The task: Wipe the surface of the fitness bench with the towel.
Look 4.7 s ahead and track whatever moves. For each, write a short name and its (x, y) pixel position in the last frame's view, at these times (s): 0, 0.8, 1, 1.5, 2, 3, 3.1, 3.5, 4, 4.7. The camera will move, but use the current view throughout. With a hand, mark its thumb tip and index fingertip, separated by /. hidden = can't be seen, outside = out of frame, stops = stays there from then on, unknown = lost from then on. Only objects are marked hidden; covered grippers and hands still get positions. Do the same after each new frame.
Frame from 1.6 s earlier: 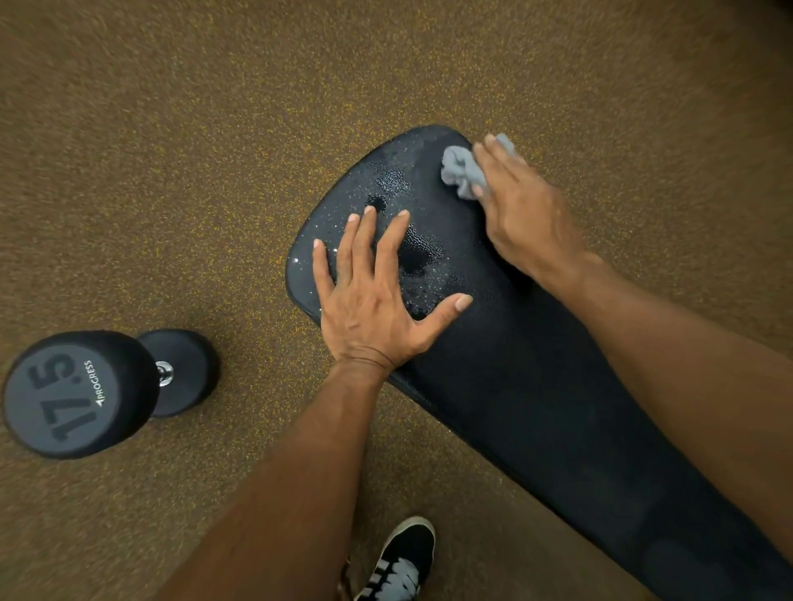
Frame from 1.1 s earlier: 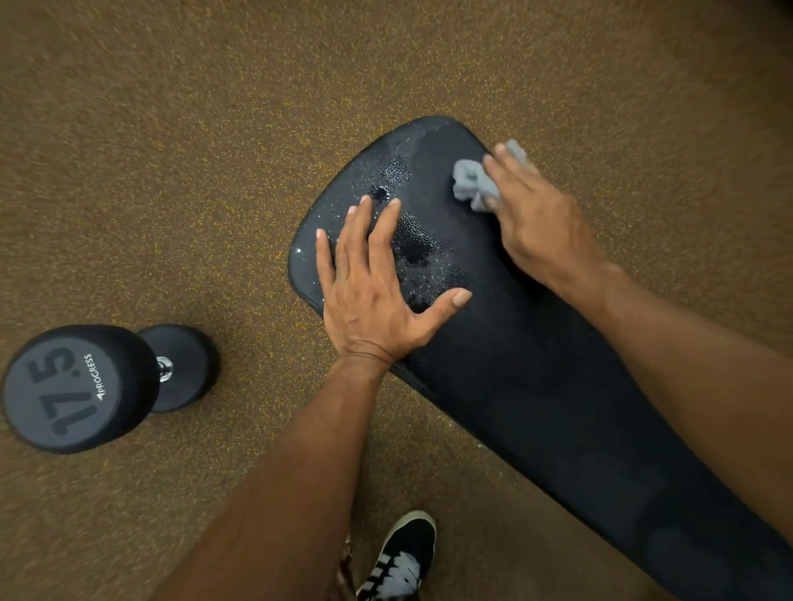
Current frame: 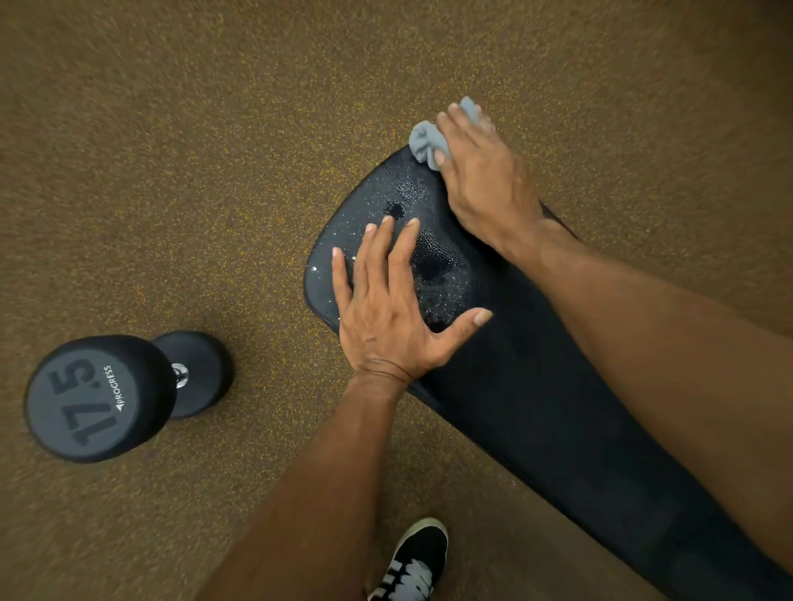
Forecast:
small grey towel: (440, 138) (451, 137) (373, 165) (396, 157) (409, 173) (447, 236) (491, 238) (471, 293) (439, 329) (469, 341)
left hand: (486, 298)/(405, 222) (469, 291)/(410, 224) (465, 292)/(415, 241) (466, 292)/(414, 256) (467, 291)/(412, 256) (455, 291)/(399, 243) (425, 277)/(393, 243) (389, 304)/(405, 251) (358, 334)/(371, 275) (371, 372)/(349, 297)
right hand: (441, 148)/(445, 115) (461, 152)/(457, 117) (382, 186)/(372, 168) (414, 185)/(400, 157) (423, 199)/(407, 166) (462, 265)/(443, 231) (504, 268)/(482, 235) (478, 329)/(464, 289) (453, 365)/(438, 321) (488, 375)/(466, 331)

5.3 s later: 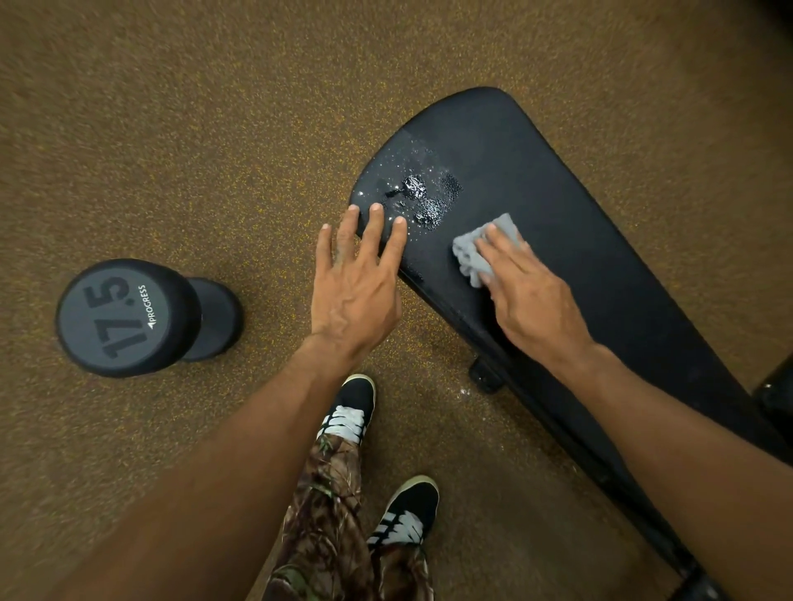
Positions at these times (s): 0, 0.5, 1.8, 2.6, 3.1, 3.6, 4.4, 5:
small grey towel: (483, 248) (463, 274) (443, 244) (440, 203) (429, 202) (420, 218) (397, 200) (398, 225)
left hand: (384, 275)/(391, 217) (373, 268)/(389, 221) (435, 249)/(459, 211) (427, 211)/(446, 190) (419, 214)/(438, 189) (404, 224)/(425, 201) (383, 218)/(404, 188) (426, 266)/(410, 214)
right hand: (490, 273)/(483, 241) (472, 301)/(460, 267) (509, 290)/(545, 242) (509, 289)/(542, 243) (509, 291)/(543, 244) (509, 291)/(543, 245) (457, 280)/(505, 211) (453, 283)/(504, 214)

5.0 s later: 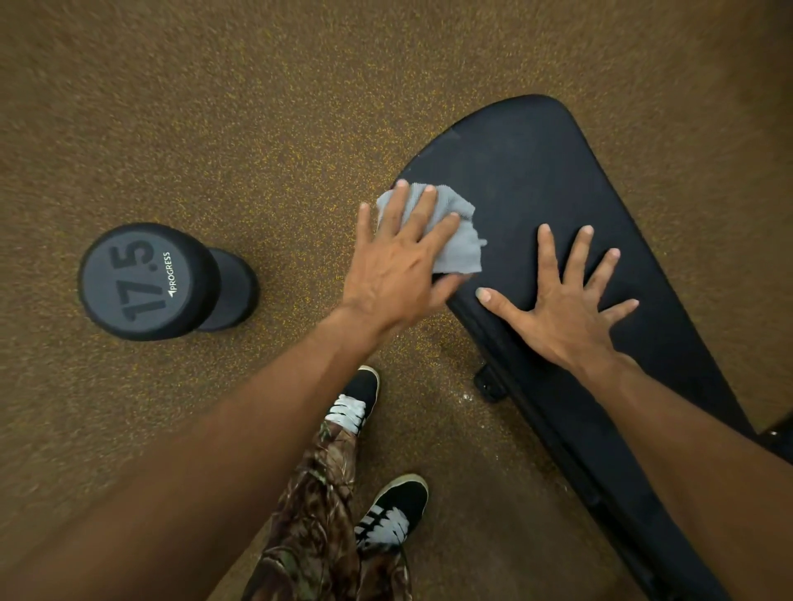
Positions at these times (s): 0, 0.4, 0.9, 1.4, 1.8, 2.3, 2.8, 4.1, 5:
small grey towel: (434, 227) (428, 206) (420, 201) (425, 160) (442, 161) (436, 167) (440, 137) (422, 193) (537, 314)
left hand: (458, 273)/(447, 217) (469, 234)/(445, 177) (426, 228)/(414, 182) (433, 183)/(421, 142) (454, 187)/(452, 153) (443, 189)/(449, 145) (446, 149)/(446, 116) (437, 209)/(438, 167) (586, 330)/(593, 294)
right hand: (482, 294)/(544, 230) (483, 294)/(543, 231) (484, 292)/(544, 229) (483, 292)/(544, 229) (481, 293)/(544, 229) (483, 291)/(544, 229) (481, 292)/(544, 230) (488, 291)/(546, 229) (639, 407)/(641, 378)

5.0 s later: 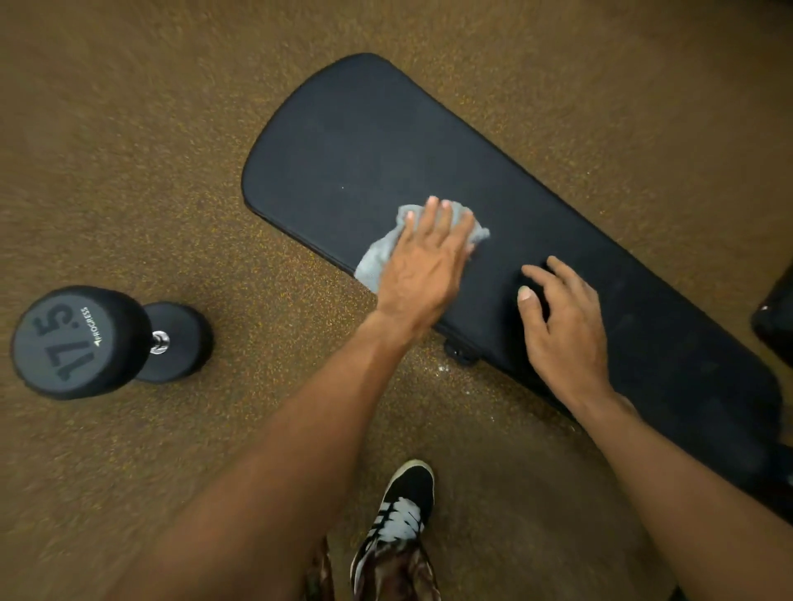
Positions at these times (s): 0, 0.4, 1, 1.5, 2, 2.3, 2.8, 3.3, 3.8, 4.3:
small grey towel: (413, 243) (269, 111) (420, 214) (437, 203) (339, 191) (408, 269) (500, 213) (436, 249) (451, 243) (749, 389)
left hand: (457, 240)/(457, 207) (284, 116)/(279, 96) (469, 277)/(482, 227) (299, 106)/(329, 90) (336, 74)/(354, 70) (394, 113)/(406, 110) (502, 176)/(509, 182) (451, 203)/(456, 190) (470, 150)/(458, 156) (505, 160)/(487, 174)
right hand: (526, 292)/(527, 267) (476, 312)/(473, 298) (504, 214)/(504, 182) (403, 195)/(433, 163) (300, 221)/(294, 192) (427, 258)/(416, 249) (590, 159)/(517, 183) (496, 248)/(541, 222) (415, 245)/(449, 209) (780, 381)/outside

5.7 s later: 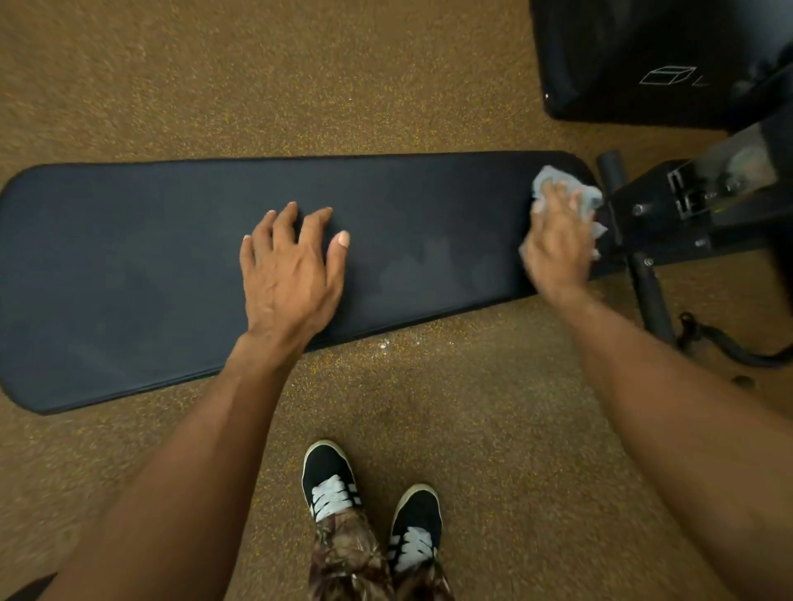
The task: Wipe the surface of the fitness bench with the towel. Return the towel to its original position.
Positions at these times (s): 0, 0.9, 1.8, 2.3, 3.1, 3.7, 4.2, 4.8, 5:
small grey towel: (567, 202) (599, 225) (553, 254) (598, 226) (323, 305) (394, 292) (453, 269) (622, 247) (631, 232)
left hand: (340, 237)/(321, 217) (361, 250)/(349, 231) (383, 303)/(374, 279) (397, 281)/(390, 258) (223, 244)/(253, 247) (364, 257)/(344, 245) (470, 236)/(459, 190) (620, 188)/(577, 178) (611, 159)/(584, 153)
right hand: (542, 217)/(551, 188) (587, 243)/(590, 213) (569, 296)/(545, 252) (577, 246)/(586, 215) (327, 273)/(311, 252) (412, 261)/(386, 211) (504, 301)/(504, 281) (746, 223)/(720, 231) (694, 269)/(704, 264)

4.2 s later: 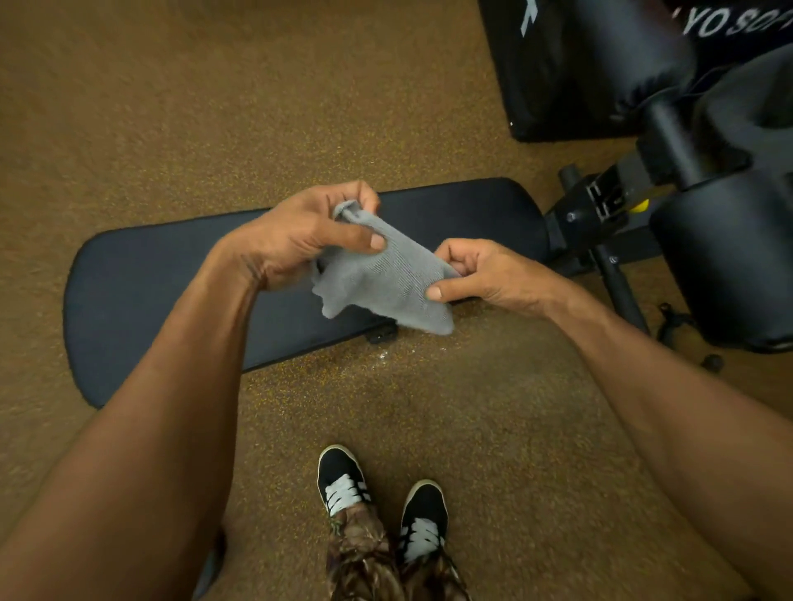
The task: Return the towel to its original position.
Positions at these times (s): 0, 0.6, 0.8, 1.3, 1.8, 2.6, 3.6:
small grey towel: (383, 275) (504, 249) (503, 238) (629, 221) outside (782, 238) (759, 234)
left hand: (383, 252)/(370, 225) (471, 213)/(457, 207) (467, 195)/(458, 191) (584, 217)/(533, 212) (734, 244)/(715, 233) (783, 244)/(767, 185) (774, 274)/(697, 228)
right hand: (429, 295)/(430, 281) (597, 223)/(586, 230) (556, 259)/(574, 255) (772, 173)/(743, 204) outside outside outside

